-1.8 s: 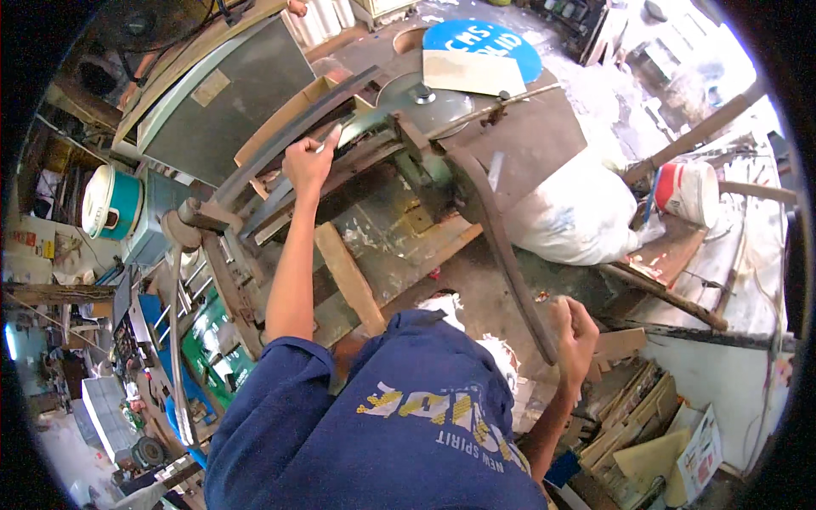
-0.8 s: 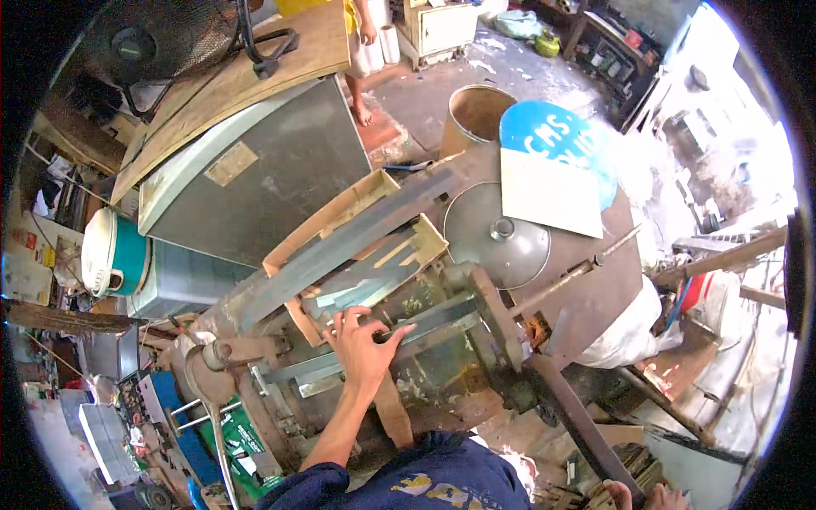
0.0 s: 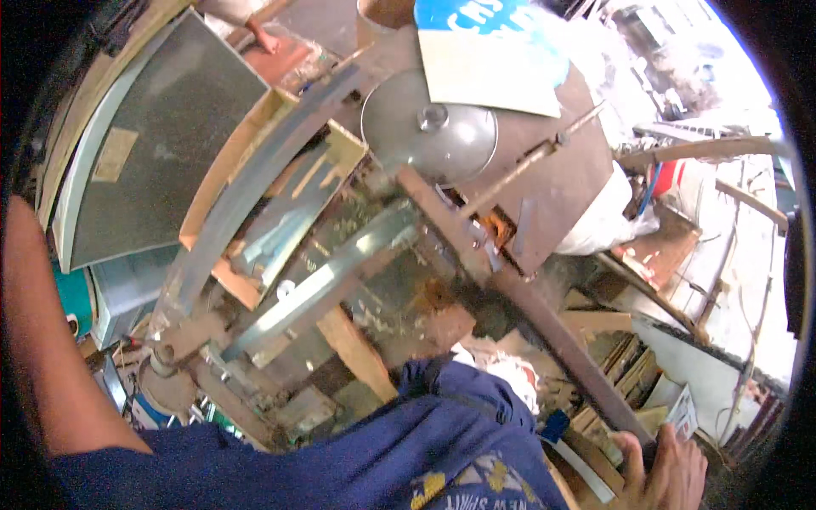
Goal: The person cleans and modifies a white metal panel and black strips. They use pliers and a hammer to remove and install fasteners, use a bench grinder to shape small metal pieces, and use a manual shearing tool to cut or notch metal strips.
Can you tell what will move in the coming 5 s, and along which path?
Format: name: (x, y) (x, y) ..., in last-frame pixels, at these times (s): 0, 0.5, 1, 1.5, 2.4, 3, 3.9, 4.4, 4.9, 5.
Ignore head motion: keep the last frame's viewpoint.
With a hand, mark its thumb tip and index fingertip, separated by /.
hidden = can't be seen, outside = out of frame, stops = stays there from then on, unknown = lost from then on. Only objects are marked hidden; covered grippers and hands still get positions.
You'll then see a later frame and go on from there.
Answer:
long shear lever handle: (574, 357) (553, 358) (565, 354) (565, 362) (562, 362) (544, 345) (555, 354) (552, 356) (510, 352) (504, 349)
right hand: (627, 457)/(649, 429) (619, 447)/(651, 425) (621, 447)/(642, 426) (610, 443)/(628, 433) (608, 432)/(616, 439) (562, 408)/(569, 400) (607, 434)/(617, 434) (601, 440)/(615, 429) (527, 381)/(532, 367) (527, 382)/(530, 369)

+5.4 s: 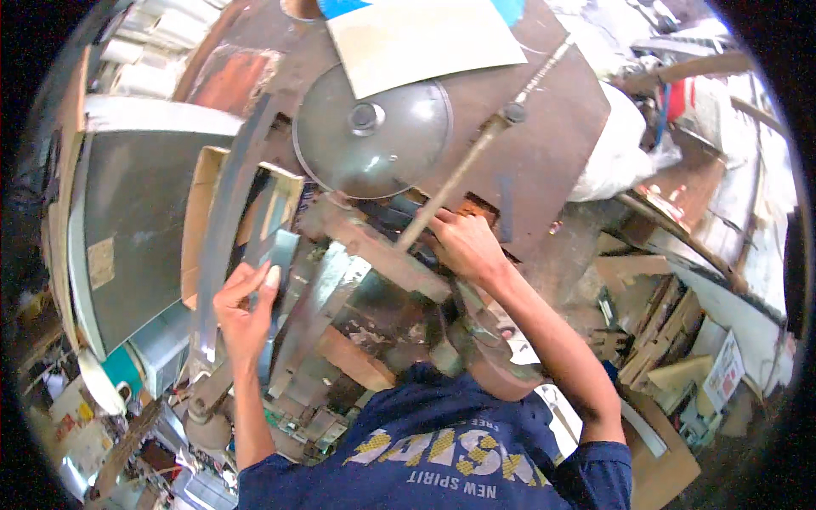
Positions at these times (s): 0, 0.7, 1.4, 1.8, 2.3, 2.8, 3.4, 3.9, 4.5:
long dark metal strip: (272, 306) (406, 364) (566, 485) outside outside hidden hidden hidden hidden
small dark rectangular metal piece: hidden (507, 229) outside outside outside outside outside outside outside
left hand: (281, 278)/(275, 258) (411, 350)/(423, 322) (569, 488)/(570, 484) outside outside outside outside/(286, 507) (305, 508)/(287, 504) outside/(289, 502)
right hand: (442, 240)/(436, 219) (529, 235)/(531, 227) outside outside outside outside outside outside outside

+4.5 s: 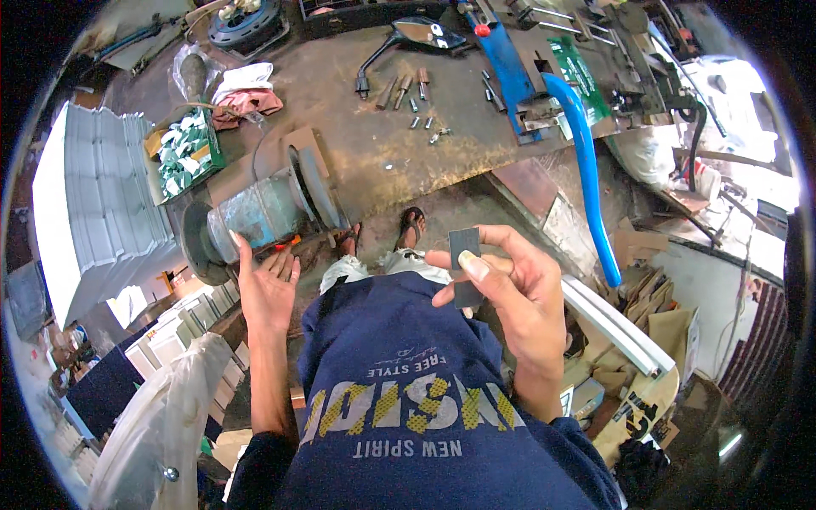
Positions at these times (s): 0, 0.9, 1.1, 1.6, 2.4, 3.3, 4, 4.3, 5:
small dark rectangular metal piece: (465, 265) (380, 216) (364, 208) (353, 216) (351, 217) (347, 229) (464, 318) (546, 418) (494, 476)
left hand: (234, 241)/(284, 248) (243, 241)/(281, 241) (244, 241)/(280, 242) (240, 242)/(271, 238) (247, 240)/(279, 237) (247, 240)/(281, 242) (421, 340)/(430, 315) (520, 423)/(524, 418) (490, 475)/(494, 472)
right hand: (471, 260)/(458, 234) (393, 218)/(389, 204) (378, 211)/(378, 204) (369, 217)/(361, 212) (363, 223)/(356, 215) (355, 246)/(349, 226) (494, 348)/(493, 325) (539, 437)/(544, 430) (486, 502)/(486, 499)

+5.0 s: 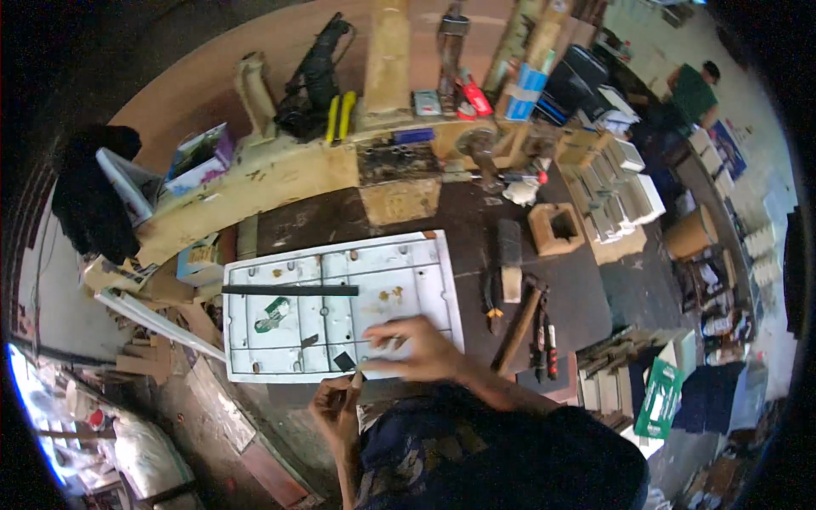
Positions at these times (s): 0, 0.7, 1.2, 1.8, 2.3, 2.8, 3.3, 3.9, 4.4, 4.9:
small dark rectangular metal piece: (347, 366) (305, 358) (305, 375) (327, 380) (255, 362) (251, 363) (254, 368) (231, 377) (330, 363) outside
left hand: (355, 382)/(349, 388) (313, 370)/(312, 375) (312, 388)/(309, 389) (320, 399)/(317, 389) (289, 418)/(274, 419) (357, 478)/(353, 480) (355, 473)/(351, 474) (244, 403)/(233, 397) (307, 368)/(305, 375) outside
right hand: (368, 361)/(366, 342) (605, 77)/(605, 67) (605, 77)/(605, 70) (342, 370)/(326, 366) (258, 350)/(252, 359) (248, 342)/(249, 352) (251, 346)/(248, 357) (238, 363)/(230, 362) (318, 373)/(321, 384) outside

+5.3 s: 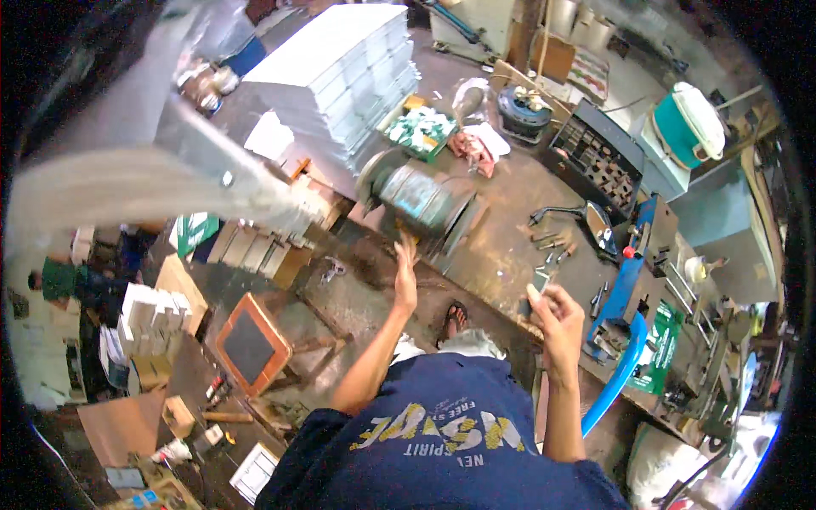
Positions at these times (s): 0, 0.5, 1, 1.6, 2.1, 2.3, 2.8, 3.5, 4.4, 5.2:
small dark rectangular metal piece: (539, 282) (505, 289) (479, 282) (453, 269) (447, 265) (448, 260) (448, 264) (448, 264) (448, 264) (474, 265)
left hand: (396, 248)/(402, 231) (383, 199)/(401, 234) (400, 201)/(402, 233) (405, 198)/(407, 229) (402, 202)/(404, 230) (404, 201)/(407, 230) (399, 202)/(402, 231) (399, 202)/(403, 229) (396, 202)/(402, 229) (410, 220)/(408, 240)
right hand: (532, 293)/(532, 294) (520, 281)/(525, 269) (495, 274)/(497, 269) (463, 272)/(468, 260) (459, 271)/(463, 257) (459, 268)/(464, 254) (457, 272)/(463, 257) (458, 271)/(462, 258) (457, 269)/(463, 256) (487, 261)/(499, 256)

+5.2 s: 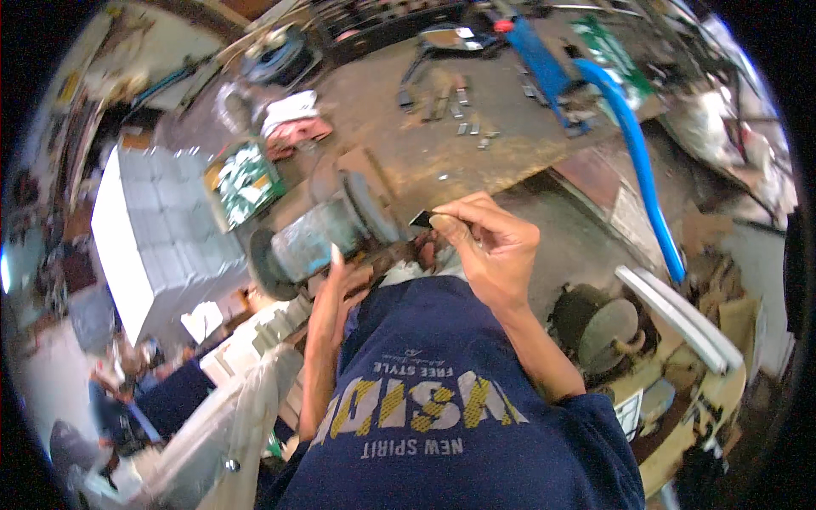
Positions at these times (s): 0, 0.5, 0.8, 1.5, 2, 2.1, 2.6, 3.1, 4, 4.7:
small dark rectangular metal piece: (425, 219) (572, 313) (553, 409) (472, 440) (507, 461) (513, 459) (545, 447) (545, 447) (538, 452) (505, 449)
white ribbed metal panel: (627, 414) (627, 414) (627, 414) (558, 473) (566, 472) (559, 476) (558, 467) stops
left hand: (338, 260)/(359, 261) (504, 344)/(510, 327) (555, 354)/(556, 343) (650, 344)/(646, 338) (596, 310)/(591, 305) (581, 337)/(575, 331) (542, 422)/(534, 412) (565, 415)/(560, 405) (615, 383)/(613, 365) (595, 403)/(586, 389)
right hand: (435, 223)/(436, 206) (593, 349)/(599, 327) (563, 437)/(565, 428) (478, 461)/(482, 451) (515, 474)/(513, 471) (532, 466)/(530, 467) outside outside (531, 471)/(539, 471) (508, 469)/(509, 466)

